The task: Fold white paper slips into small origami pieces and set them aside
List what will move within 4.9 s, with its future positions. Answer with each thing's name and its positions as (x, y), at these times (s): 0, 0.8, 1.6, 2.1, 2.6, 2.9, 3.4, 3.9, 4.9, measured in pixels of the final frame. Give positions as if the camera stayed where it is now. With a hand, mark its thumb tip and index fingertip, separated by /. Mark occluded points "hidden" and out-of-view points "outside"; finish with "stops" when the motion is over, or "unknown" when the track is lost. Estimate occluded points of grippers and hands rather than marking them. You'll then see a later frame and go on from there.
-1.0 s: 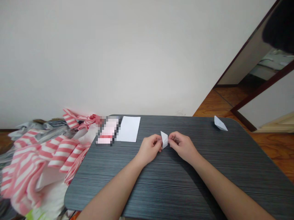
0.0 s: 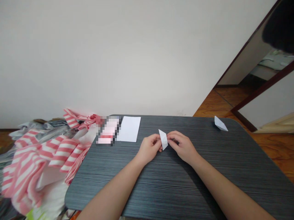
white origami paper boat: (164, 139) (164, 141) (164, 141) (164, 141) (163, 139) (168, 143) (175, 126) (212, 119) (212, 123)
left hand: (162, 141)/(165, 141) (163, 143)/(166, 143) (162, 143)/(167, 142) (163, 143)/(167, 141) (161, 141)/(165, 140) (165, 143)/(169, 146) (159, 138)/(162, 134) (162, 139)/(164, 137) (153, 135)/(155, 132)
right hand: (170, 140)/(167, 142) (170, 143)/(167, 143) (170, 143)/(167, 144) (169, 143)/(166, 145) (170, 142)/(168, 143) (173, 140)/(168, 134) (185, 130)/(182, 130) (216, 125)/(215, 125) (182, 135)/(182, 124)

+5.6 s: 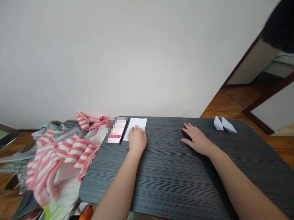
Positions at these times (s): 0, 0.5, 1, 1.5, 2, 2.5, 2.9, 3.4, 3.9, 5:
white paper slip: (136, 126) (137, 126) (137, 125) (136, 125) (138, 119) (173, 134) (174, 137) (174, 143) (174, 142) (175, 139)
left hand: (144, 131)/(142, 131) (141, 130)/(141, 132) (140, 129)/(141, 131) (141, 128)/(142, 130) (136, 124)/(137, 125) (164, 134)/(163, 135) (165, 136)/(167, 134) (161, 132)/(165, 132) (166, 136)/(165, 132) (166, 137)/(167, 138)

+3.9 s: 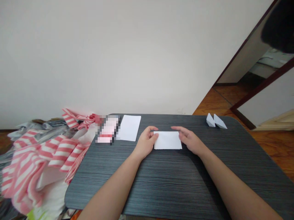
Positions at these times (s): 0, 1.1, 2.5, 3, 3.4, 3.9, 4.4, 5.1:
white paper slip: (168, 140) (169, 137) (170, 138) (176, 153) (176, 155) (177, 157) (175, 151) (174, 149)
left hand: (159, 134)/(158, 130) (160, 135)/(160, 136) (162, 138)/(162, 141) (166, 147)/(164, 151) (166, 148)/(163, 152) (166, 149)/(163, 153) (165, 144)/(166, 149) (164, 142)/(164, 147)
right hand: (178, 134)/(172, 128) (176, 136)/(174, 127) (180, 134)/(174, 128) (173, 146)/(169, 144) (171, 144)/(170, 145) (170, 140)/(170, 145) (173, 142)/(173, 148) (175, 143)/(176, 147)

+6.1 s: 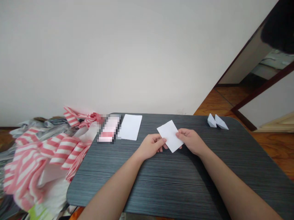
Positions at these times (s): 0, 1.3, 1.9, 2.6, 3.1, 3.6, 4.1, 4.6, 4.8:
white paper slip: (170, 136) (165, 134) (168, 141) (170, 146) (164, 134) (167, 139) (167, 139) (167, 141) (167, 141)
left hand: (166, 138)/(166, 145) (161, 133)/(162, 141) (164, 137)/(163, 145) (165, 141)/(163, 148) (159, 133)/(160, 139) (162, 135)/(163, 141) (162, 136)/(165, 135) (159, 133)/(162, 134) (160, 134)/(163, 133)
right hand: (176, 134)/(177, 140) (173, 140)/(172, 147) (174, 137)/(174, 145) (176, 133)/(176, 141) (172, 142)/(172, 148) (174, 138)/(174, 145) (174, 138)/(169, 134) (176, 139)/(169, 139) (175, 139)/(167, 138)

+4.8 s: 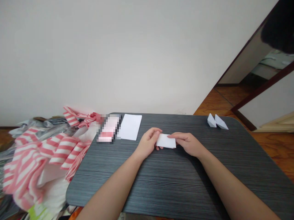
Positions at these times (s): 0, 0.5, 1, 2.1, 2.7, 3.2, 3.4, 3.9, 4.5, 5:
left hand: (160, 134)/(162, 132) (162, 136)/(162, 133) (162, 135)/(161, 133) (162, 134)/(163, 135) (163, 136)/(163, 141) (163, 138)/(163, 142) (164, 138)/(164, 142) (164, 138)/(164, 142) (165, 139)/(164, 143) (165, 139)/(164, 145)
right hand: (175, 139)/(167, 138) (174, 140)/(167, 140) (172, 140)/(169, 142) (172, 140)/(170, 140) (173, 138)/(172, 139) (175, 136)/(174, 141) stops

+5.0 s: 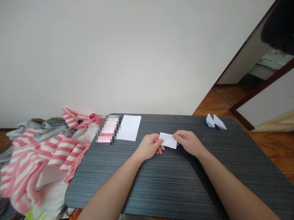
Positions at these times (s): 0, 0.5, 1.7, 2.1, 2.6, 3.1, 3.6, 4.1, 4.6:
white paper slip: (168, 141) (169, 143) (172, 149) (173, 150) (173, 151) (171, 146) (169, 144) (168, 142) (167, 143)
left hand: (165, 140)/(164, 145) (166, 142)/(164, 147) (168, 147)/(166, 152) (169, 148)/(167, 153) (169, 148)/(167, 153) (167, 144)/(164, 149) (165, 142)/(163, 147) (164, 141)/(162, 145) (163, 137)/(163, 144)
right hand: (174, 136)/(173, 141) (173, 138)/(171, 142) (169, 140)/(168, 145) (167, 143)/(165, 143) (168, 140)/(167, 146) (171, 140)/(169, 146) (172, 140)/(172, 147) stops

